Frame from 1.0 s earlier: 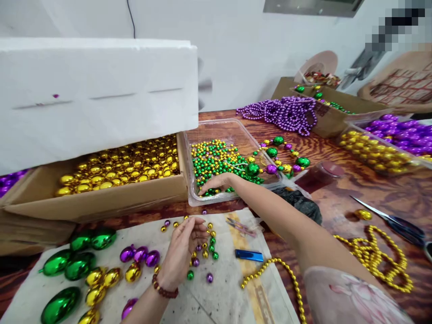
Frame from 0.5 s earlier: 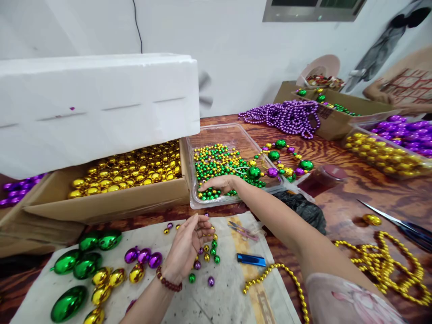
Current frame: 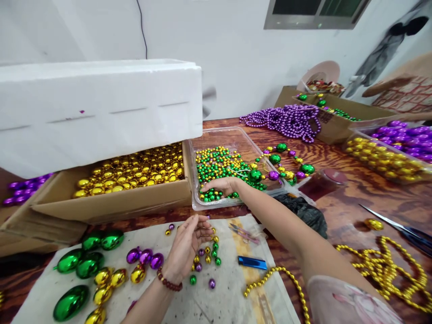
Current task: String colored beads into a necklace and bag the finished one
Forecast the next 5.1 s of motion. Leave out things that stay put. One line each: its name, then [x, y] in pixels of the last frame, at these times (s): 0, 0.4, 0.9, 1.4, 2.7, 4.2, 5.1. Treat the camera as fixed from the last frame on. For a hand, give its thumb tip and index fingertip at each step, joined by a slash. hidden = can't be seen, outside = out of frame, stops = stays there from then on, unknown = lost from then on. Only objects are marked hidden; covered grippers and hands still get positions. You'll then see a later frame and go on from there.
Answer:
handful of small mixed beads: hidden [212, 191] [212, 189] [190, 237] [190, 243] [195, 245] [195, 245]
left hand: [202, 216]/[206, 219] [200, 213]/[205, 216] [196, 215]/[204, 217] [170, 229]/[181, 229] [166, 235]/[180, 232] [192, 290]/[199, 284] outside
right hand: [200, 192]/[199, 191] [200, 188]/[201, 191] [198, 183]/[200, 190] [171, 235]/[177, 242] [197, 237]/[192, 230] outside outside

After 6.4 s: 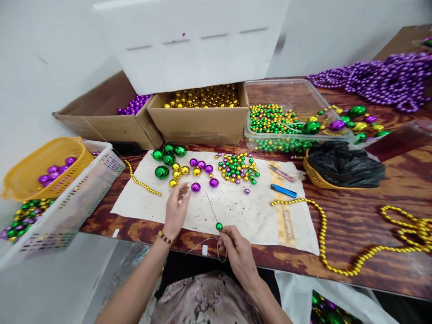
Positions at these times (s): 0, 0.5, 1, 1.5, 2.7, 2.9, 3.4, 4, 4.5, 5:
long needle with thread: [214, 213] [214, 213] [203, 209] [194, 211] [201, 193] [212, 202] [213, 207] [216, 205] [204, 202] [197, 204]
small green bead: [219, 227] [217, 225] [208, 224] [201, 227] [204, 216] [214, 221] [215, 228] [217, 225] [210, 225] [206, 225]
medium purple bead: [196, 187] [196, 186] [188, 187] [179, 185] [202, 204] [212, 211] [212, 218] [215, 215] [207, 213] [202, 214]
small gold bead: hidden hidden hidden hidden hidden hidden hidden [243, 171] [194, 179] [187, 182]
left hand: [193, 195]/[192, 186] [198, 190]/[197, 181] [188, 189]/[185, 179] [176, 184]/[176, 176] [201, 206]/[201, 195] [211, 191]/[216, 189] [245, 180]/[247, 180] [243, 174]/[243, 172] [193, 177]/[198, 175] [186, 178]/[191, 179]
right hand: [222, 233]/[220, 238] [220, 232]/[217, 237] [210, 230]/[209, 234] [205, 232]/[203, 237] [206, 220]/[204, 226] [215, 227]/[212, 231] [217, 232]/[215, 237] [219, 230]/[217, 236] [213, 231]/[210, 237] [209, 232]/[207, 238]

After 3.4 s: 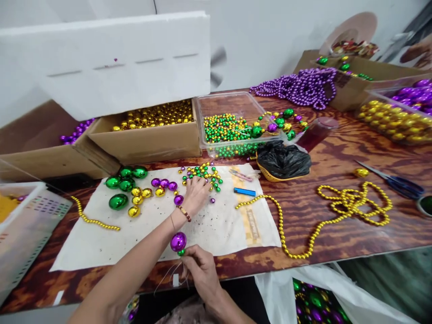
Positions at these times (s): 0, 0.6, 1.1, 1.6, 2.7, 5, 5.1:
long needle with thread: [175, 229] [178, 226] [166, 226] [160, 230] [184, 223] hidden [203, 219]
medium purple bead: [178, 241] [180, 236] [169, 238] [163, 240] [172, 244] [104, 238] [104, 238]
small gold bead: hidden [201, 183] [150, 204] [144, 209] hidden [115, 240] [115, 240]
left hand: [209, 190]/[211, 190] [203, 187]/[203, 184] [146, 203]/[153, 199] [140, 205]/[146, 204] [183, 228]/[184, 233] [125, 202]/[119, 192] [124, 206]/[116, 193]
right hand: [183, 256]/[182, 263] [184, 254]/[184, 260] [177, 257]/[177, 264] [174, 259]/[173, 266] [191, 217]/[192, 218] unknown

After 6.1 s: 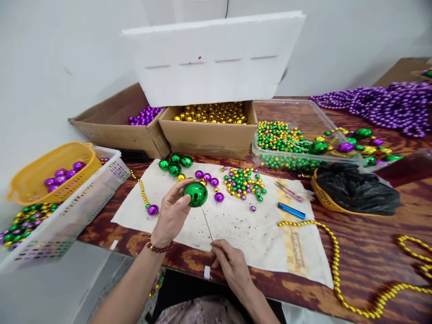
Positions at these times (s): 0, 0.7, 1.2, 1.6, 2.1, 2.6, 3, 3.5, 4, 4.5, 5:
long needle with thread: [208, 226] [209, 228] [210, 230] [229, 216] [233, 225] [238, 223] [227, 217] [220, 220] [217, 214] [250, 230] [278, 245]
large green bead: [195, 194] [201, 204] [209, 214] [232, 233] [241, 243] [245, 242] [235, 237] [226, 236] [224, 230] [235, 250] [192, 238]
small light purple bead: hidden hidden hidden hidden hidden hidden [228, 194] [215, 196] [214, 200] [201, 204] [191, 207]
left hand: [190, 194]/[191, 181] [199, 207]/[199, 189] [207, 222]/[208, 200] [220, 213]/[226, 202] [239, 196]/[241, 196] [247, 196]/[247, 197] [226, 191]/[229, 190] [215, 193]/[219, 195] [215, 197]/[218, 199] [249, 234]/[250, 244] [184, 215]/[182, 219]
right hand: [215, 247]/[210, 248] [214, 245]/[209, 245] [213, 237]/[207, 238] [232, 240]/[228, 251] [241, 254]/[238, 265] [242, 252]/[239, 263] [237, 252]/[233, 262] [232, 253]/[228, 262] [230, 245]/[228, 248] [256, 226]/[253, 225] [293, 235]/[291, 231]

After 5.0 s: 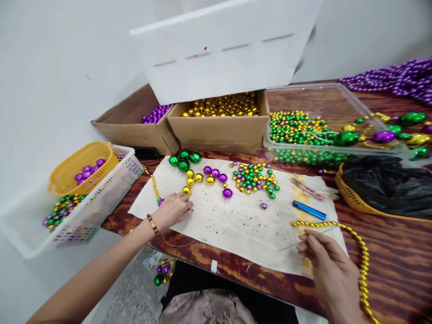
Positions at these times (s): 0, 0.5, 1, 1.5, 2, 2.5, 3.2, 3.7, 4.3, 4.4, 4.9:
long needle with thread: [290, 246] [271, 225] [249, 219] [238, 222] [230, 221] [229, 220] [239, 205] [250, 220] [256, 216] [253, 215] [238, 214]
large green bead: [198, 232] [173, 223] stops
medium gold bead: [186, 190] [188, 189] [212, 188] [227, 193] [223, 191] [224, 194] [239, 217] [251, 236] [256, 234] [255, 234] [243, 230]
left hand: [192, 210]/[190, 213] [187, 194]/[189, 187] [211, 186]/[212, 180] [229, 195]/[228, 186] [223, 192]/[224, 183] [225, 196]/[226, 185] [237, 214]/[241, 201] [253, 192]/[258, 191] [277, 193]/[277, 193] [270, 186]/[269, 187] [232, 189]/[233, 186]
right hand: [308, 236]/[307, 232] [276, 245]/[273, 241] [254, 239]/[248, 237] [245, 243]/[238, 243] [238, 242]/[232, 241] [235, 240]/[230, 240] [236, 228]/[231, 231] [253, 246]/[246, 250] [258, 248]/[251, 251] [258, 247]/[251, 248] [250, 246]/[243, 247]

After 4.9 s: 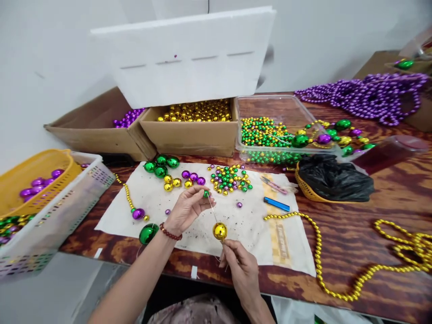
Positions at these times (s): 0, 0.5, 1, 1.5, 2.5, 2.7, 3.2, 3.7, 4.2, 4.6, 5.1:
long needle with thread: [215, 216] [211, 219] [226, 205] [219, 211] [204, 214] [203, 214] [206, 213] [212, 215] [224, 227] [224, 223] [215, 217]
medium gold bead: [219, 231] [215, 232] [223, 228] [220, 232] [209, 233] [208, 233] [207, 227] [212, 227] [226, 236] [227, 233] [220, 233]
small green bead: [206, 193] [205, 200] [225, 217] [220, 223] [207, 225] [206, 224] [207, 218] [211, 218] [225, 229] [225, 225] [217, 221]
medium purple bead: [207, 195] [207, 195] [206, 196] [204, 194] [196, 194] [197, 195] [203, 202] [212, 207] [222, 218] [223, 214] [212, 209]
small gold bead: hidden hidden hidden hidden hidden hidden hidden hidden hidden [232, 187] [210, 191]
left hand: [206, 192]/[207, 189] [205, 199]/[206, 189] [205, 202]/[205, 190] [203, 197]/[201, 187] [191, 194]/[193, 185] [193, 195]/[194, 186] [200, 203]/[201, 192] [209, 207]/[209, 197] [230, 189]/[234, 189] [234, 189]/[235, 188] [209, 190]/[212, 187]
right hand: [226, 246]/[220, 248] [221, 244]/[215, 247] [222, 240]/[220, 245] [221, 241]/[219, 249] [212, 243]/[209, 247] [212, 242]/[208, 248] [210, 235]/[206, 242] [215, 233]/[214, 237] [231, 242]/[227, 246] [231, 241]/[228, 246] [226, 244]/[224, 250]

